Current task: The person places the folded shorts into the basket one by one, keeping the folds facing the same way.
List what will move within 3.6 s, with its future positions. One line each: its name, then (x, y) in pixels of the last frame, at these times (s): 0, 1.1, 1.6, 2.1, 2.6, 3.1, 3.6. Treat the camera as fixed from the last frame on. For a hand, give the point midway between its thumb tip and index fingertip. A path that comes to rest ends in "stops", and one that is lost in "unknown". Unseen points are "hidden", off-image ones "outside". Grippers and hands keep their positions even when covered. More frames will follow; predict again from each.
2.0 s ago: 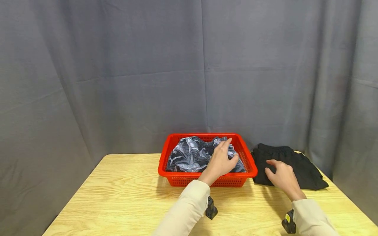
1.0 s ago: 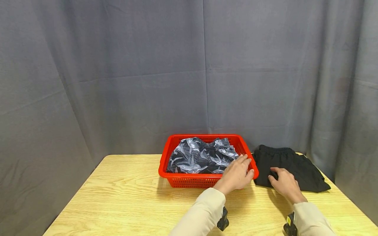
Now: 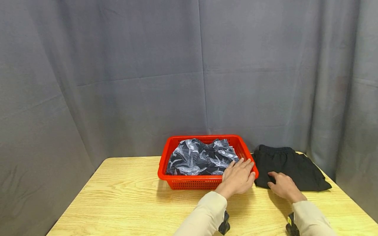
black folded shorts: (289, 168) (288, 167) (289, 167) (288, 167) (290, 171) (291, 175) (291, 178)
right hand: (265, 175) (269, 178) (273, 178) (272, 178) (274, 183) (275, 187) (276, 191)

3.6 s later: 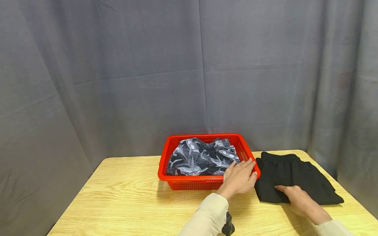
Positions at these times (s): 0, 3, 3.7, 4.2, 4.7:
black folded shorts: (294, 178) (305, 208) stops
right hand: (278, 190) (281, 224) (281, 213) (288, 198) (301, 190)

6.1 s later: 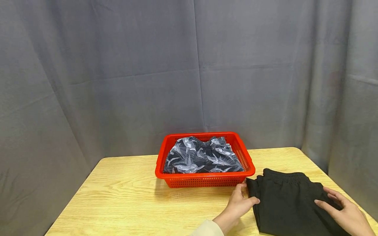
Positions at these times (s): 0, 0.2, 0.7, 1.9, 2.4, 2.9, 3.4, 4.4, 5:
black folded shorts: (297, 205) (297, 205) (297, 205) (295, 208) (294, 209) (296, 209) (302, 204) (297, 193) (284, 187)
left hand: (251, 189) (252, 190) (258, 191) (267, 194) (268, 199) (271, 198) (274, 195) (268, 180) (255, 172)
right hand: (314, 189) (314, 190) (317, 195) (306, 198) (306, 204) (309, 204) (313, 199) (313, 184) (299, 177)

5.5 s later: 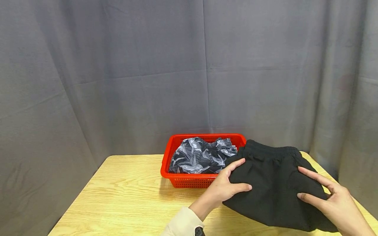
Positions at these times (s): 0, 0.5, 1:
black folded shorts: (276, 186) (262, 179) hidden
left hand: (246, 170) (233, 164) unknown
right hand: (292, 176) (279, 170) unknown

